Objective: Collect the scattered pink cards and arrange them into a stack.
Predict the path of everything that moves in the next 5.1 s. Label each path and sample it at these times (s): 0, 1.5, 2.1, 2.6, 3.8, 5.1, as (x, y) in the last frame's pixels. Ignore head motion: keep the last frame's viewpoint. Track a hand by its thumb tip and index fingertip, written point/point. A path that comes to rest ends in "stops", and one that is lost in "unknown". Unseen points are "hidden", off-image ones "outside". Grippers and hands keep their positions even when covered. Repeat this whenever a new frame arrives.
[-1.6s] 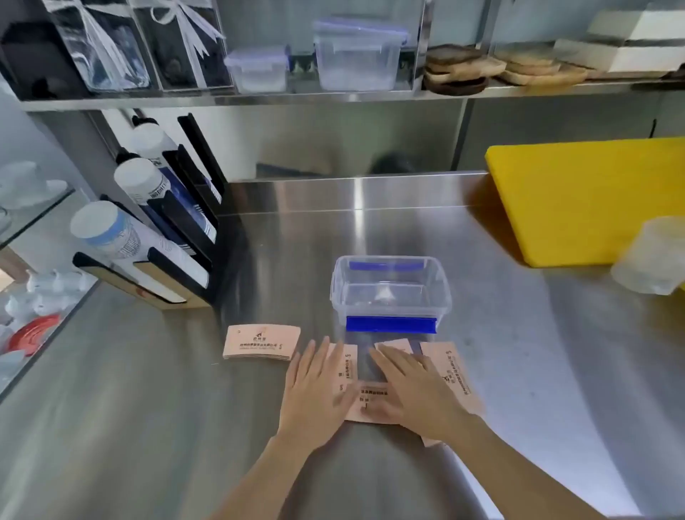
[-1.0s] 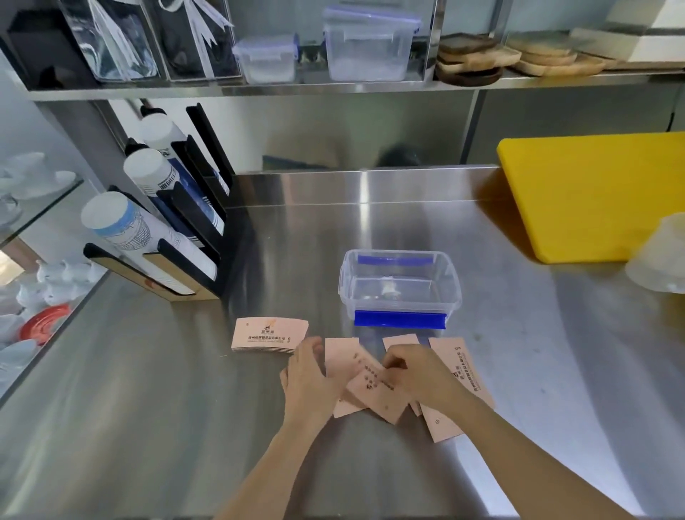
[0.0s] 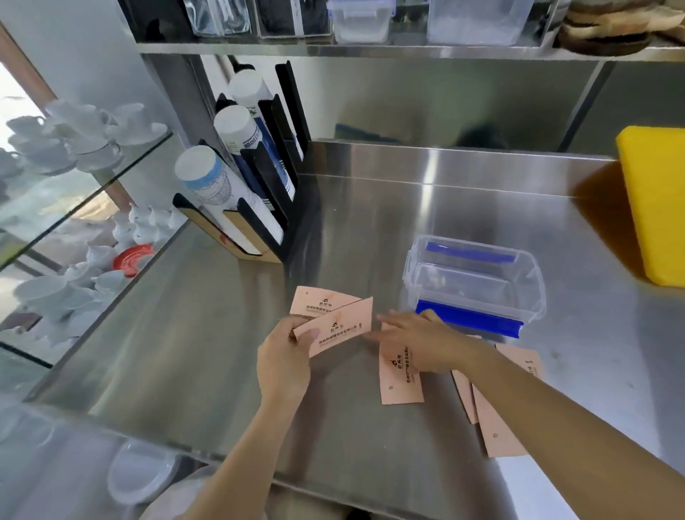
pink card: (400, 372) (411, 352) (409, 351) (428, 344) hidden hidden
pink card: (464, 395) (464, 395) (464, 395) (464, 395) (464, 395) (444, 343)
pink card: (499, 427) (499, 427) (499, 427) (505, 414) (429, 349) hidden
left hand: (314, 326)/(317, 322) (355, 345)/(369, 340) (360, 345)/(366, 341) (373, 332)/(382, 330) (392, 346)/(397, 337) (362, 332)/(372, 326)
right hand: (411, 363)/(364, 332) (427, 328)/(429, 314) (420, 338)/(423, 331) (490, 407)/(475, 348) (439, 351)/(460, 346) (457, 346)/(470, 339)

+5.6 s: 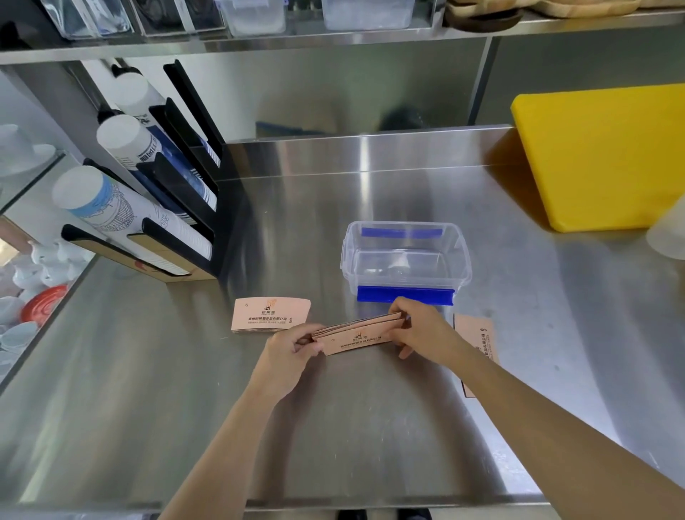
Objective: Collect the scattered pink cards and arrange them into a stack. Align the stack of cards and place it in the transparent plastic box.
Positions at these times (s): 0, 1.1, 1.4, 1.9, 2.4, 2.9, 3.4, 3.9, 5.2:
pink card: (355, 339) (391, 339) (378, 337) hidden hidden hidden hidden hidden hidden
pink card: (478, 345) (455, 378) (422, 341) (385, 345) hidden hidden hidden hidden hidden
left hand: (319, 345)/(332, 330) (336, 333)/(342, 330) (333, 332)/(341, 328) (327, 339)/(343, 332) (343, 349)/(342, 323) (334, 334)/(347, 323) (329, 331)/(333, 319) (247, 294)/(247, 283) (250, 327)/(249, 313)
right hand: (386, 332)/(387, 322) (444, 347)/(448, 343) (427, 327)/(439, 326) (402, 341)/(401, 294) (395, 335)/(404, 322) (406, 330)/(402, 320) (393, 325)/(397, 316) (311, 302)/(321, 300) (287, 326)/(302, 306)

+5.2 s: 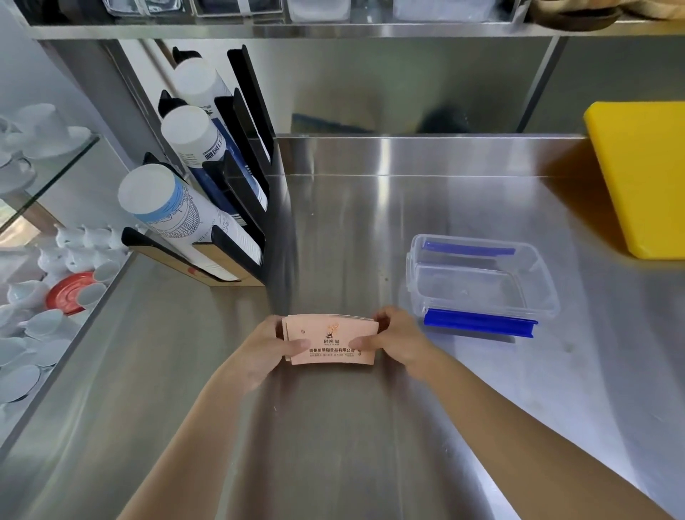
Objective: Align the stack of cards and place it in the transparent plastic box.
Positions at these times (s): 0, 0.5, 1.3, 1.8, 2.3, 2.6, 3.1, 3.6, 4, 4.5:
stack of pink cards: (331, 340) (341, 335) (342, 340) (341, 339) (347, 339) (346, 337) (367, 299) (471, 257) (474, 267) (478, 271)
left hand: (308, 346)/(305, 329) (312, 315)/(317, 306) (337, 332)/(324, 317) (323, 357)/(312, 321) (324, 354)/(313, 326) (319, 357)/(313, 325) (327, 318)/(309, 308) (430, 253)/(419, 259) (432, 265)/(426, 255) (444, 268)/(421, 245)
right hand: (348, 348)/(364, 326) (366, 312)/(363, 313) (377, 306)/(367, 318) (378, 304)/(368, 318) (379, 357)/(376, 320) (382, 347)/(381, 318) (409, 304)/(428, 289) (502, 263)/(511, 268) (506, 273)/(510, 279) (502, 272)/(504, 269)

